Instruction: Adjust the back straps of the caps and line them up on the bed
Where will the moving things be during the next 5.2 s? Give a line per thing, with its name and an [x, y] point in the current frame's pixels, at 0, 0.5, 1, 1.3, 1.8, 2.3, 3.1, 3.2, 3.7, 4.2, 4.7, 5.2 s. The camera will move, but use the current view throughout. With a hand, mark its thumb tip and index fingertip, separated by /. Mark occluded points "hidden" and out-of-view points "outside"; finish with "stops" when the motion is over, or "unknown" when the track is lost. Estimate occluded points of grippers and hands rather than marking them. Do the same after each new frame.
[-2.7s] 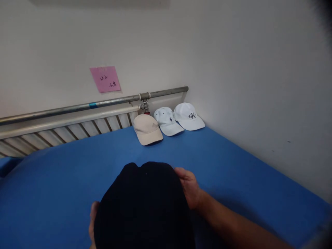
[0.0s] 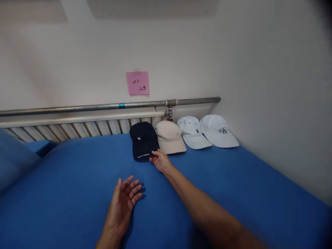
gray cap with Always lettering: outside outside outside outside outside outside [152, 201] [148, 198] [153, 220] [150, 220] [147, 219] [147, 218]
left hand: [123, 180]/[133, 177] [127, 180]/[135, 178] [130, 180]/[136, 179] [130, 180]/[135, 179] [86, 229]/[83, 225] outside outside outside outside outside outside outside
right hand: [152, 150]/[154, 149] [152, 157]/[157, 149] [153, 158]/[155, 150] [154, 166]/[152, 158] [156, 200]/[154, 194] [164, 217]/[161, 210] [208, 239]/[199, 238] outside outside unknown

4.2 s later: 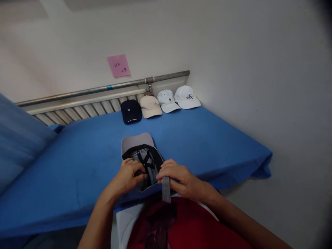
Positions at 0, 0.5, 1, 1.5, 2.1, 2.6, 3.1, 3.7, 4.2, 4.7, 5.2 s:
left hand: [145, 175]/[145, 174] [130, 171]/[131, 170] [127, 177]/[127, 173] [129, 172]/[129, 171] [130, 172]/[130, 171] [132, 172]/[132, 172] [132, 172]/[132, 171] [134, 173]/[134, 171] [134, 173]/[134, 172] [134, 175]/[132, 175] [133, 173]/[133, 172]
right hand: [164, 179]/[157, 180] [142, 163]/[141, 167] [135, 168]/[136, 170] [138, 167]/[139, 168] [138, 169]/[138, 170] [138, 170]/[137, 170] [139, 170]/[137, 166] [139, 172]/[138, 166] [140, 173]/[140, 167] [139, 175]/[140, 170] [133, 176]/[130, 173]

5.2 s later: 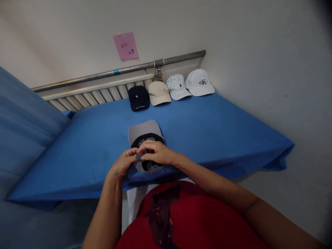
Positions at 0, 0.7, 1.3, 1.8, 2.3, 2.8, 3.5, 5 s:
left hand: [143, 156]/[142, 155] [143, 155]/[142, 155] [145, 161]/[147, 158] [145, 158]/[144, 157] [147, 158]/[146, 158] [148, 158]/[147, 157] [149, 159]/[148, 155] [151, 159]/[152, 155]
right hand: [143, 158]/[140, 156] [144, 161]/[141, 159] [149, 153]/[148, 151] [151, 153]/[151, 151] [150, 155]/[151, 154] [152, 156]/[151, 156] [152, 154]/[152, 154] [154, 154]/[154, 152]

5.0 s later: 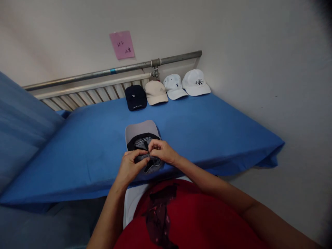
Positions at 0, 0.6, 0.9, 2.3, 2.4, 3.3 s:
left hand: [148, 158]/[149, 154] [144, 156]/[140, 151] [142, 156]/[140, 151] [142, 157]/[143, 154] [141, 159]/[142, 157] [141, 163]/[143, 165]
right hand: [151, 153]/[150, 151] [146, 159]/[143, 150] [145, 158]/[142, 152] [148, 157]/[142, 150] [149, 156]/[144, 149] [165, 144]/[160, 141]

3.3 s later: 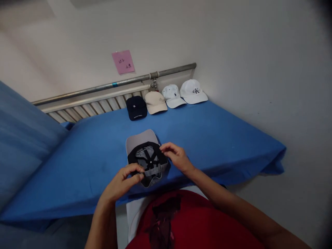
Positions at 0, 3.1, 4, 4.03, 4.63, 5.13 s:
gray cap with Always lettering: [147, 158] [132, 136] [132, 143] [132, 143] [135, 139] [141, 136]
left hand: [143, 174]/[144, 176] [116, 119]/[122, 118] unknown
right hand: [165, 153]/[160, 151] [148, 124]/[151, 127] [147, 131]/[148, 135] [147, 131]/[148, 135] [150, 122]/[151, 125] [151, 123]/[149, 125]

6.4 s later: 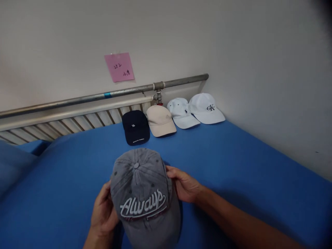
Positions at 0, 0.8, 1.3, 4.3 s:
gray cap with Always lettering: [146, 198] [151, 194] [152, 195] [127, 200]
left hand: [118, 182]/[116, 179] [120, 181]/[121, 174] [128, 179]/[131, 173] unknown
right hand: [167, 174]/[161, 170] [166, 162]/[159, 168] [172, 154]/[167, 152] [160, 182]/[153, 177]

